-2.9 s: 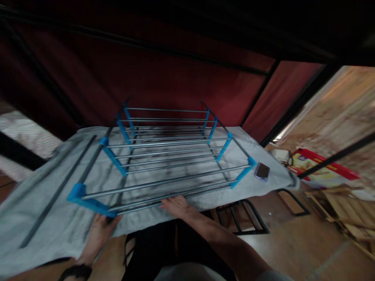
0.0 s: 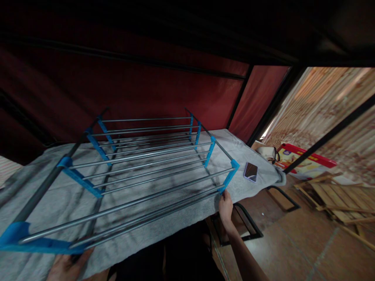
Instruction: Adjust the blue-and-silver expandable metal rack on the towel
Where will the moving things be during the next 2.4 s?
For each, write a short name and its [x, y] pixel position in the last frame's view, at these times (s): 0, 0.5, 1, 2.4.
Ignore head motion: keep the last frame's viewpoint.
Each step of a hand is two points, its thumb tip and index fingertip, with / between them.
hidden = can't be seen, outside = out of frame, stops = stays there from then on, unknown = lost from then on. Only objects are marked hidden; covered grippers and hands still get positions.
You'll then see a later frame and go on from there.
blue-and-silver metal rack: [155, 164] [155, 166] [163, 168] [162, 165]
right hand: [222, 197]/[221, 189] [221, 196]/[221, 189] [213, 208]/[212, 201] [172, 221]/[173, 215]

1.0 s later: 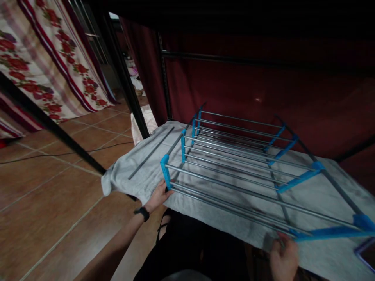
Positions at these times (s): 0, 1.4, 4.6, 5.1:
silver metal rod: [152, 152] [152, 152] [234, 216] [235, 214]
right hand: [275, 242]/[275, 233] [224, 215]/[224, 210] [245, 217]/[237, 215] [247, 216]/[239, 213]

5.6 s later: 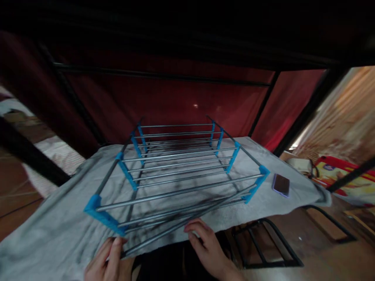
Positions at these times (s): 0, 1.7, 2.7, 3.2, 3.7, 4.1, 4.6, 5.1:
blue-and-silver metal rack: [182, 168] [190, 174] [188, 173] stops
silver metal rod: [190, 219] [198, 207] [191, 206] [189, 206] [190, 206] [189, 199] [192, 198] [196, 191]
right hand: [190, 235]/[183, 235] [169, 217]/[159, 211] [114, 232]/[111, 224] [115, 232]/[110, 226] [127, 216]/[115, 211] [124, 222]/[107, 212] [123, 223]/[108, 213] [123, 223]/[115, 211]

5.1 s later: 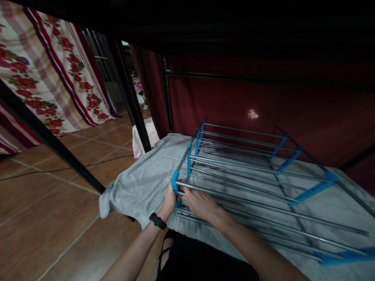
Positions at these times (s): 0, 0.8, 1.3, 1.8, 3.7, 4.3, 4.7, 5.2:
blue-and-silver metal rack: [237, 180] [235, 172] [234, 171] [234, 171] [237, 171] stops
silver metal rod: [261, 209] [252, 204] stops
left hand: [175, 177]/[178, 187] [177, 175]/[183, 181] [171, 192]/[171, 195] unknown
right hand: [184, 199]/[180, 186] [223, 243]/[213, 228] [279, 267]/[274, 251] [274, 262]/[271, 248] [208, 158]/[209, 159] stops

